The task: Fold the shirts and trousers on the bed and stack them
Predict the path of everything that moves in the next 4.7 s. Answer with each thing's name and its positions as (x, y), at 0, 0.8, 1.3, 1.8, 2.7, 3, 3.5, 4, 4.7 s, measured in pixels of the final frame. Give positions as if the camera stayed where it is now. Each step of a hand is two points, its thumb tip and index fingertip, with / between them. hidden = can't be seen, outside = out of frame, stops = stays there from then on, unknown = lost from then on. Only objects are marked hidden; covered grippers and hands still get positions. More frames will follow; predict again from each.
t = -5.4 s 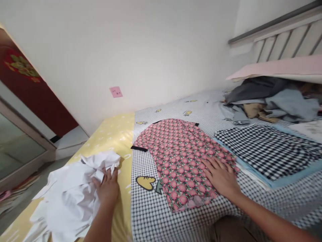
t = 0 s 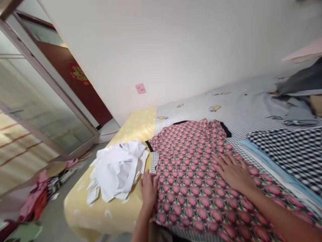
pink floral shirt with black trim: (194, 168) (195, 167) (192, 160) (192, 158) (190, 156) (195, 163) (197, 165) (196, 167) (193, 170)
left hand: (155, 176)/(154, 174) (174, 160)/(174, 151) (170, 165)/(168, 157) (168, 165)/(168, 156) (169, 167)/(168, 157) (170, 166)/(169, 157) (172, 172)/(168, 162) (170, 205)/(165, 189) (197, 235)/(201, 237)
right hand: (216, 165)/(214, 155) (215, 163)/(212, 154) (228, 127)/(224, 126) (229, 127)/(234, 120) (203, 127)/(205, 124) (208, 144)/(207, 137) (248, 193)/(238, 177) (239, 236)/(227, 207) (226, 219)/(211, 204)

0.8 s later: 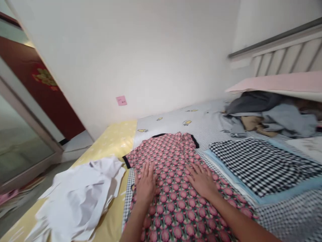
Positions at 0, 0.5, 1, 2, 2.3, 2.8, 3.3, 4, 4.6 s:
pink floral shirt with black trim: (172, 182) (170, 174) (170, 172) (168, 169) (173, 177) (174, 179) (173, 181) (170, 184) (170, 178)
left hand: (152, 177)/(152, 166) (148, 183)/(147, 174) (147, 183)/(147, 173) (148, 185)/(147, 173) (149, 183)/(148, 174) (151, 190)/(147, 180) (147, 232)/(142, 213) outside outside
right hand: (189, 175)/(187, 165) (197, 140)/(194, 139) (198, 140)/(201, 134) (179, 140)/(181, 137) (183, 156)/(182, 149) (215, 200)/(208, 186) outside/(201, 219) (200, 233)/(186, 220) (186, 192)/(184, 193)

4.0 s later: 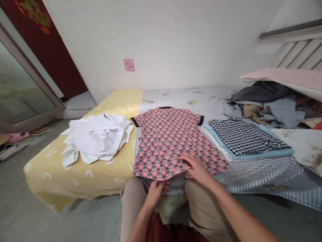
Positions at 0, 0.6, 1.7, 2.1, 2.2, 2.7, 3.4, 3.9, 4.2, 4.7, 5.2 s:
left hand: (166, 179)/(168, 182) (159, 173)/(157, 177) (159, 176)/(159, 175) (162, 175)/(163, 172) (163, 175)/(164, 171) (161, 174)/(165, 177) (158, 159)/(161, 158) (168, 182)/(163, 176) (164, 170)/(166, 170) (167, 176)/(168, 176) (145, 169)/(147, 168)
right hand: (186, 167)/(178, 160) (182, 145)/(179, 148) (186, 167)/(181, 155) (179, 165)/(178, 168) (178, 168)/(178, 172) (192, 171)/(190, 174) (188, 174)/(190, 175) (196, 172)/(187, 169) (190, 169)/(186, 167) (188, 169)/(187, 166) (212, 161)/(208, 158)

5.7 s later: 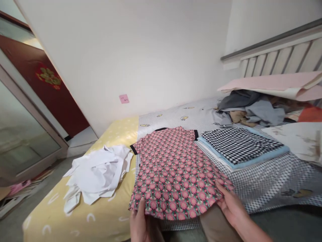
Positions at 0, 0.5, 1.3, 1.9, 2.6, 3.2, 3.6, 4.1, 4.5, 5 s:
pink floral shirt with black trim: (174, 169) (171, 171) (171, 160) (169, 161) (168, 159) (176, 154) (177, 156) (178, 166) (181, 168) (184, 170)
right hand: (212, 181)/(215, 177) (230, 178)/(230, 175) (179, 143)/(179, 139) (181, 139)/(183, 136) (176, 156)/(171, 150) (174, 155)/(170, 149) (175, 155)/(171, 149) (176, 154)/(173, 149) (178, 177)/(173, 172) (179, 226)/(179, 227)

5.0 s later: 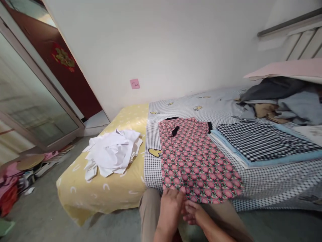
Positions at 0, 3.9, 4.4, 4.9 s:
pink floral shirt with black trim: (191, 159) (179, 158) (179, 152) (178, 150)
right hand: (182, 205)/(181, 206) (208, 188)/(200, 176) (199, 127)/(200, 130) (172, 124)/(172, 122)

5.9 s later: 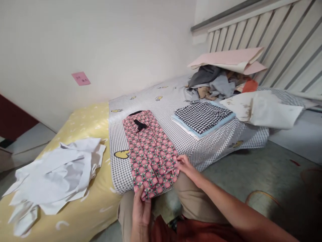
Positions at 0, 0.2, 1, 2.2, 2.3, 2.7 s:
right hand: (176, 165)/(177, 161) (178, 167)/(181, 165) (187, 157)/(186, 160) (173, 165)/(175, 166) (173, 165)/(173, 168) (181, 154)/(183, 162)

